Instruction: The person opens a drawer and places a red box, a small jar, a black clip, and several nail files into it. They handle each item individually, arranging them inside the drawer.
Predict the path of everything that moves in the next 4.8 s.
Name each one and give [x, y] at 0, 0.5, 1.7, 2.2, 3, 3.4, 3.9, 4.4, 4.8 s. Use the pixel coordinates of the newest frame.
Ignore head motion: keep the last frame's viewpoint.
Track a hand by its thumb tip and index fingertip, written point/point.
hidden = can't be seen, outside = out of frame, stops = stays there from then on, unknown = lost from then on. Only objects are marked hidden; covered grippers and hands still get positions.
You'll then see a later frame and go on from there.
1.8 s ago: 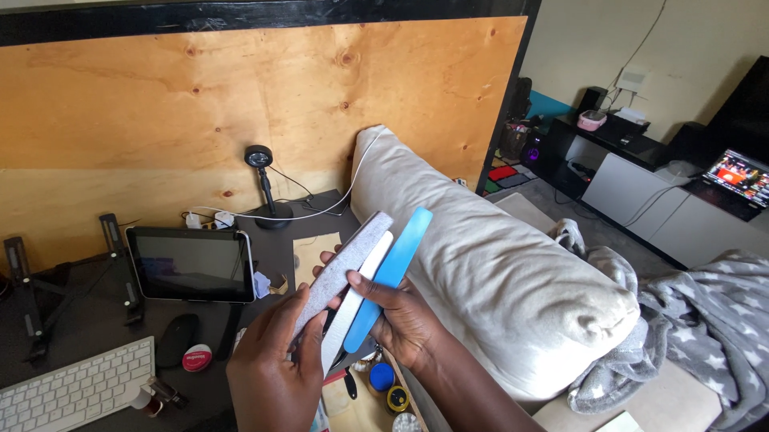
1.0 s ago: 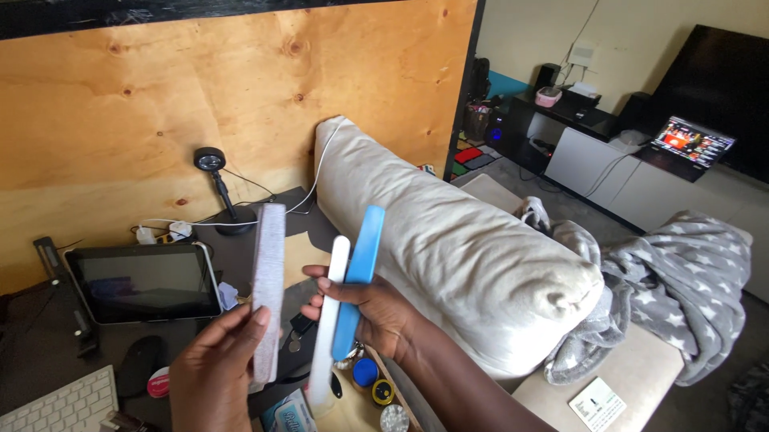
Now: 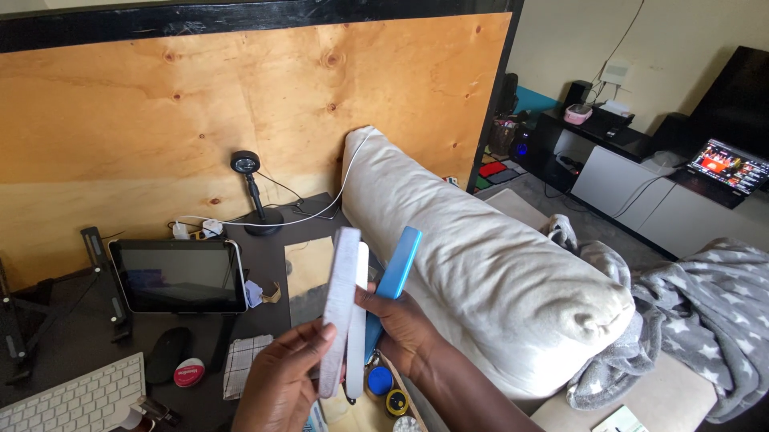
bunch of blue, white and grey nail files: [358, 307] [354, 311] [345, 318] [342, 319] [352, 331] [357, 317] [359, 296] stops
left hand: [330, 334]/[335, 322] [335, 330]/[337, 315] [304, 332]/[306, 322] [315, 333]/[318, 324] [333, 344]/[340, 339] [345, 335]/[329, 304] [353, 325]/[337, 298] [348, 331]/[335, 303] [353, 332]/[339, 301]
right hand: [349, 294]/[353, 291] [347, 288]/[346, 296] [375, 275]/[343, 295] [372, 278]/[350, 322] [362, 294]/[333, 316] [368, 287]/[338, 302] [391, 283]/[334, 298] [387, 284]/[337, 299] [350, 292]/[341, 298]

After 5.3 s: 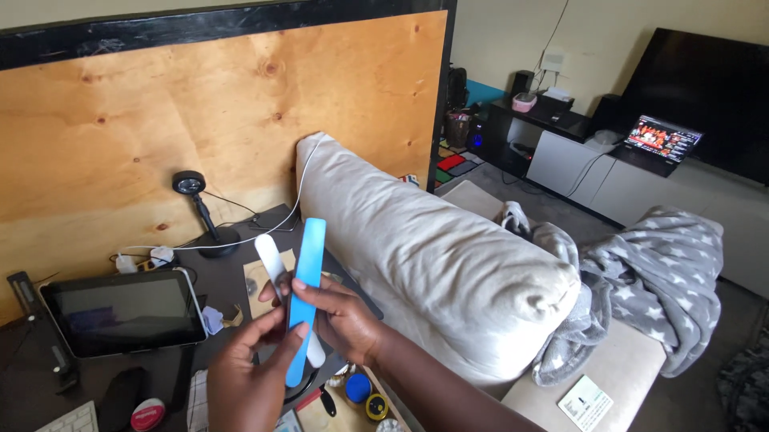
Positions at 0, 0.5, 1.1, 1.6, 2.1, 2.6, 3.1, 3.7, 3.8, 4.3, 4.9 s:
bunch of blue, white and grey nail files: [300, 300] [301, 274] [309, 227] [290, 223] [302, 229] [300, 248] [304, 280] [311, 317] [315, 317] [313, 317] [321, 341]
left hand: [302, 325]/[292, 308] [307, 305]/[291, 283] [294, 292]/[302, 276] [259, 280]/[243, 249] [279, 290]/[263, 250] [270, 305]/[265, 268] [283, 331]/[274, 297] [301, 360]/[292, 337] [302, 361]/[295, 338] [291, 363]/[288, 331] [300, 386]/[300, 356]
right hand: [294, 282]/[278, 290] [290, 272]/[271, 277] [308, 212]/[291, 226] [294, 211]/[295, 232] [322, 215]/[287, 228] [322, 233]/[277, 250] [317, 261]/[254, 290] [315, 320]/[293, 321] [315, 323]/[294, 322] [311, 319]/[293, 320] [313, 344]/[301, 344]

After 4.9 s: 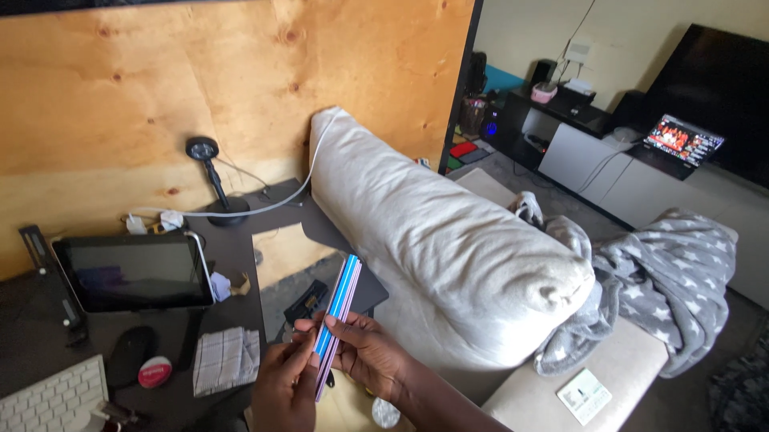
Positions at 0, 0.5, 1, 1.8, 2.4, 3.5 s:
bunch of blue, white and grey nail files: [335, 318] [339, 383] [333, 397] [325, 416] [331, 412] outside
left hand: [312, 360]/[313, 331] [320, 426]/[317, 406] outside/[307, 416] outside/[305, 427] outside/[299, 431] outside
right hand: [329, 321]/[316, 320] [330, 388]/[319, 381] [320, 405]/[316, 405] [319, 415]/[313, 413] [322, 413]/[315, 403] outside

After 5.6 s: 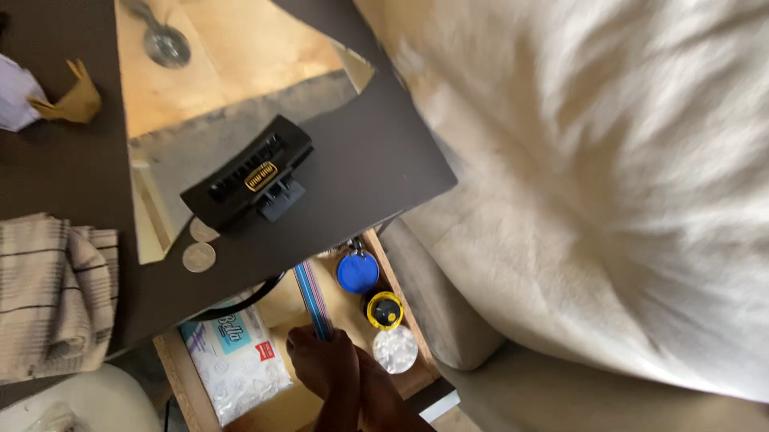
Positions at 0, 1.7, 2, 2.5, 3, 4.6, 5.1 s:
bunch of blue, white and grey nail files: [315, 307] [322, 316] [319, 308] [321, 307] [318, 307] hidden [288, 381]
right hand: [341, 398]/[331, 398] [369, 355]/[343, 344] [358, 351]/[339, 345] [346, 353]/[335, 342] unknown

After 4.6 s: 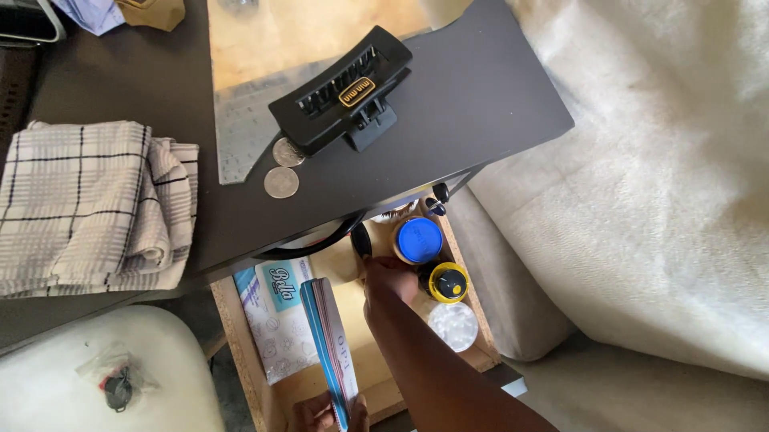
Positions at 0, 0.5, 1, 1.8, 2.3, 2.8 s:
bunch of blue, white and grey nail files: hidden [336, 345] [339, 340] [381, 321] [392, 279] [378, 250]
small black hairbrush: [361, 238] [363, 247] [375, 272] [415, 321] [448, 320] [447, 321]
right hand: [366, 256]/[376, 263] [376, 282]/[366, 300] [386, 317]/[384, 317] [417, 372]/[425, 361] [468, 383]/[460, 358] [466, 383]/[460, 362]

